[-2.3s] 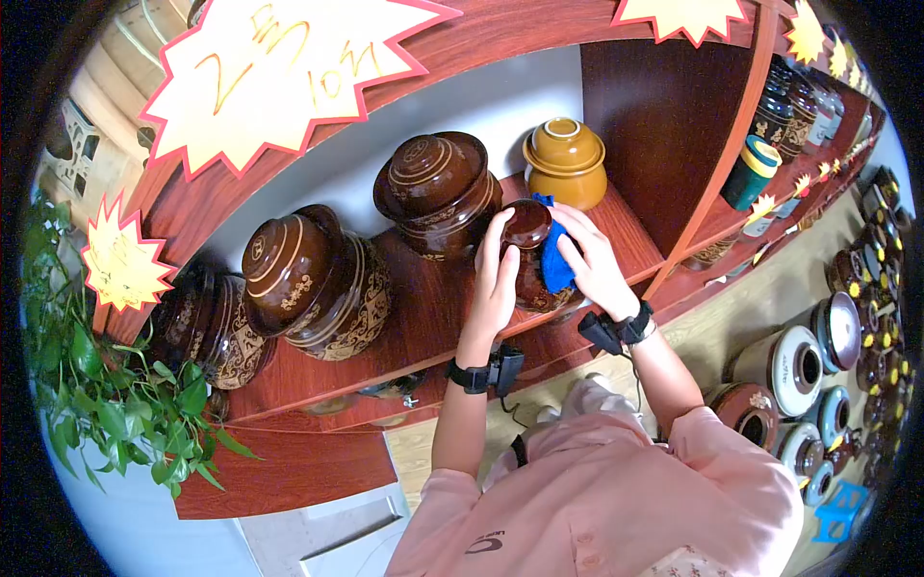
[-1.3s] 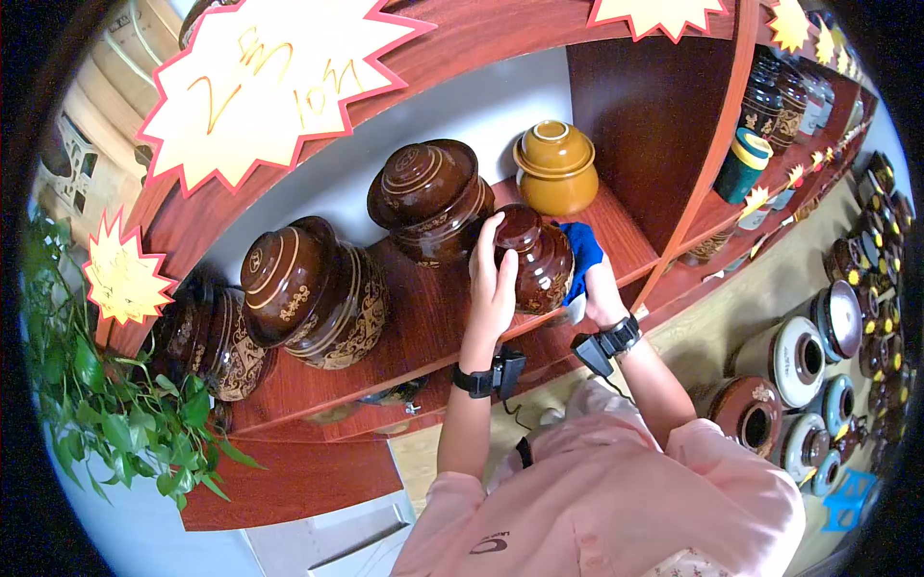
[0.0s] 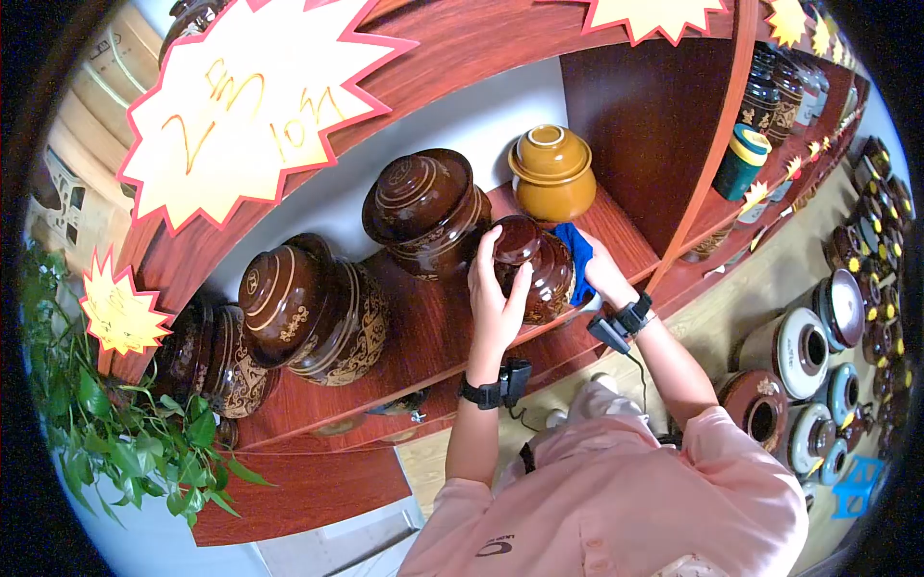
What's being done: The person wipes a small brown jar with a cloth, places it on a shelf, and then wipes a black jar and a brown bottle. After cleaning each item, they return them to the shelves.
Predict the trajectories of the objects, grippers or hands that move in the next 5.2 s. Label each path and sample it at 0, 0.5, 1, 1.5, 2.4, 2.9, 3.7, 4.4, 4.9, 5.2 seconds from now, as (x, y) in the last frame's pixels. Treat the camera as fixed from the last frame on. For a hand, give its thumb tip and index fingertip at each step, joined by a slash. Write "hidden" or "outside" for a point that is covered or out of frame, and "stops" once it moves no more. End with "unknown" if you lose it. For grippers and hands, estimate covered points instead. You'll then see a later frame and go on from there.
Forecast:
blue cleaning cloth: (577, 260) (599, 212) (586, 254) (587, 248) (589, 246) (562, 264) (572, 237) (558, 232) (570, 236) (571, 239)
left hand: (517, 266)/(491, 229) (520, 267)/(492, 228) (519, 268)/(492, 228) (534, 262)/(494, 223) (535, 249)/(509, 205) (522, 256)/(495, 212) (524, 250)/(495, 213) (521, 247)/(493, 212) (530, 245)/(483, 224) (541, 246)/(499, 247)
right hand: (564, 241)/(550, 230) (630, 187)/(610, 177) (590, 268)/(580, 230) (583, 273)/(582, 247) (586, 264)/(589, 242) (548, 301)/(549, 268) (576, 239)/(561, 229) (558, 242)/(554, 220) (574, 241)/(559, 230) (574, 241)/(559, 229)

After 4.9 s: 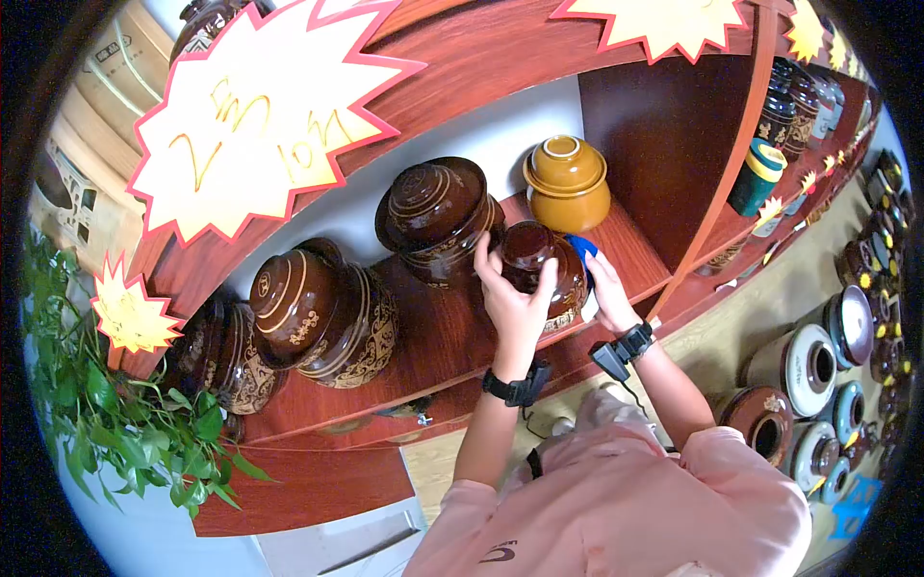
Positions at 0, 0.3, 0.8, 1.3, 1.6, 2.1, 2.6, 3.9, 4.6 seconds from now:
small brown glazed jar with narrow neck: (546, 274) (546, 275) (539, 274) (548, 304) (537, 290) (532, 277) stops
blue cleaning cloth: (582, 250) (583, 253) (585, 261) (497, 247) (494, 249) (526, 223) (584, 267) (579, 260) (581, 259)
left hand: (542, 259)/(495, 236) (552, 260)/(510, 260) (542, 260)/(513, 250) (544, 276)/(510, 248) (537, 273)/(501, 249) (541, 269)/(503, 254) (540, 267)/(506, 253) (541, 268)/(506, 257) (545, 261)/(517, 246)
right hand: (586, 254)/(571, 243) (586, 255)/(572, 242) (594, 248)/(578, 236) (515, 290)/(488, 261) (503, 269)/(485, 250) (526, 239)/(512, 211) (585, 270)/(576, 247) (583, 253)/(567, 243) (583, 253)/(568, 242)

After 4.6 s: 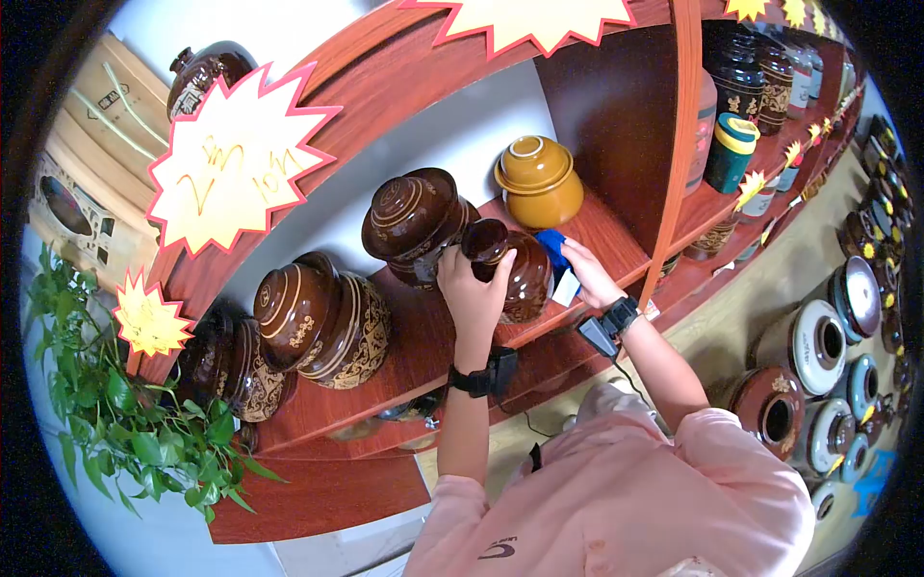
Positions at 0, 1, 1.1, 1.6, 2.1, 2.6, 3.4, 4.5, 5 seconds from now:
blue cleaning cloth: (556, 251) (528, 260) (528, 250) (557, 250) (532, 249) (562, 259) (564, 256) (570, 264) (536, 251)
right hand: (557, 245)/(542, 236) (527, 293)/(516, 262) (530, 274)/(521, 248) (560, 252)/(548, 241) (532, 270)/(525, 237) (565, 256)/(554, 243) (570, 254)/(558, 243) (565, 277)/(565, 258) (532, 282)/(526, 248)

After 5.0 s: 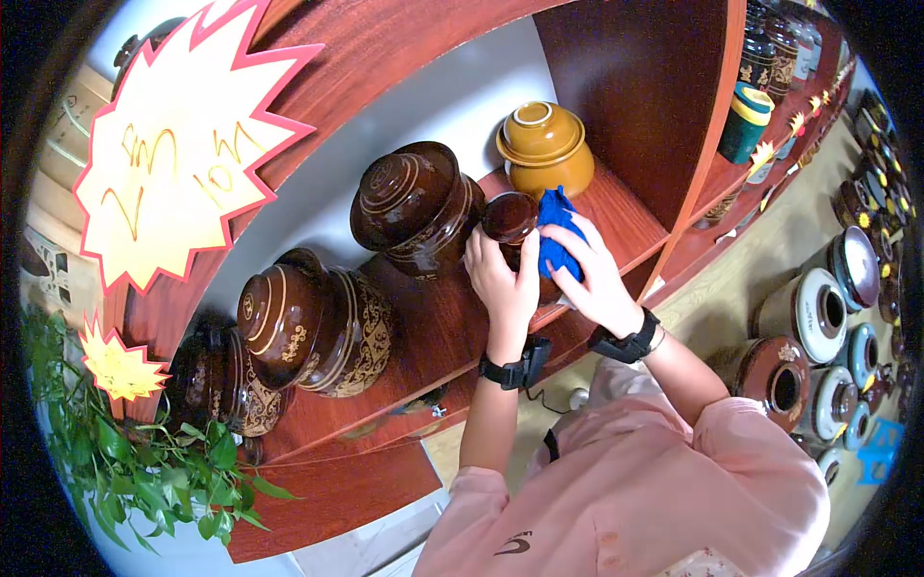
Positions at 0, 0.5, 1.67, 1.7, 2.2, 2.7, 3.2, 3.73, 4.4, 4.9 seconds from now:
blue cleaning cloth: (557, 232) (559, 208) (574, 223) (573, 223) (572, 224) (576, 225) (576, 226) (560, 204) (559, 214) (580, 225)
right hand: (554, 268)/(545, 229) (565, 211)/(547, 198) (578, 226)/(559, 216) (577, 226)/(558, 216) (579, 224)/(562, 215) (580, 223)/(561, 214) (581, 229)/(566, 220) (564, 218)/(553, 200) (561, 238)/(548, 208) (581, 227)/(566, 212)

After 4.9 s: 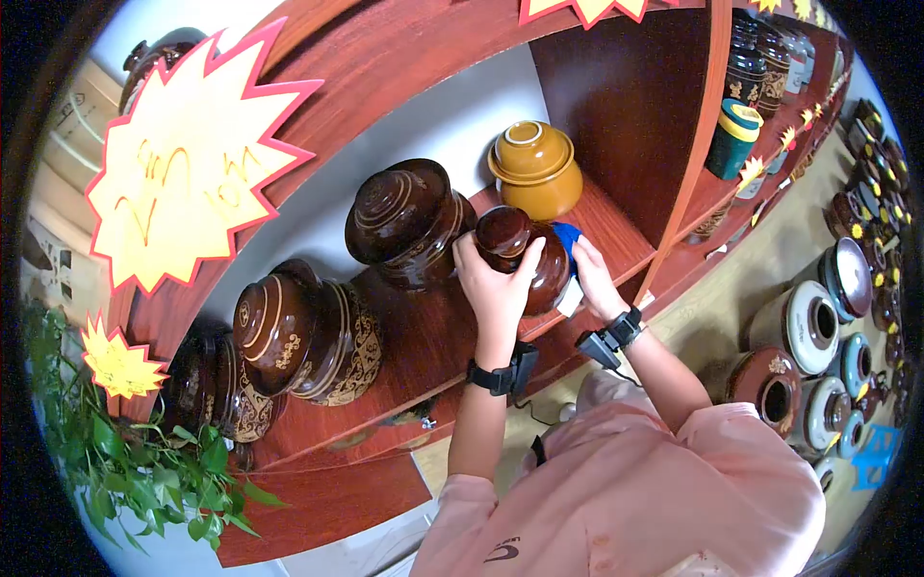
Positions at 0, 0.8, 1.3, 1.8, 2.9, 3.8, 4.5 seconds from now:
small brown glazed jar with narrow neck: (525, 260) (529, 261) (536, 305) (525, 260) (531, 260) (531, 264) (522, 262)
blue cleaning cloth: (567, 242) (576, 238) (483, 243) (542, 220) (562, 224) (573, 243) (550, 245)
left hand: (536, 239)/(493, 233) (531, 250)/(512, 229) (530, 254)/(504, 224) (531, 249)/(503, 231) (527, 250)/(506, 229) (536, 245)/(502, 231) (533, 234)/(513, 226)
right hand: (569, 244)/(554, 230) (579, 240)/(567, 224) (493, 274)/(477, 251) (542, 227)/(537, 210) (567, 229)/(552, 215) (578, 233)/(559, 225) (548, 271)/(541, 240)

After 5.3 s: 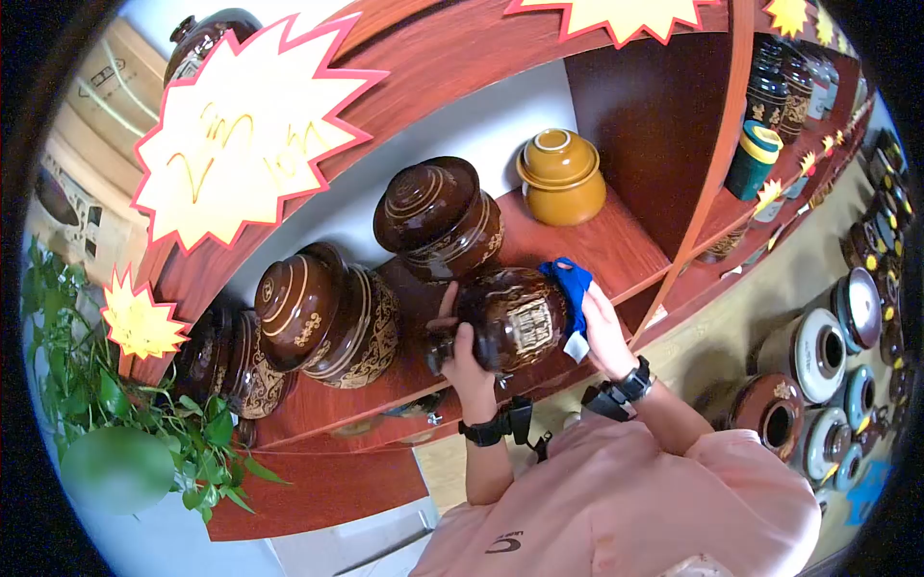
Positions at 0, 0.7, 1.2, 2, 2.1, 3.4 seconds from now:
small brown glazed jar with narrow neck: (508, 319) (456, 343) (466, 341) (490, 335) (490, 333) (484, 310)
blue cleaning cloth: (572, 291) (548, 331) (565, 302) (578, 258) stops
left hand: (463, 324)/(447, 291) (432, 359)/(386, 337) (419, 338)/(409, 333) (504, 310)/(479, 290) (503, 310)/(480, 289) (505, 300)/(429, 251)
right hand: (575, 291)/(561, 267) (554, 356)/(536, 324) (569, 328)/(553, 302) (487, 337)/(455, 286) (486, 337)/(459, 284) (470, 308)/(473, 260)

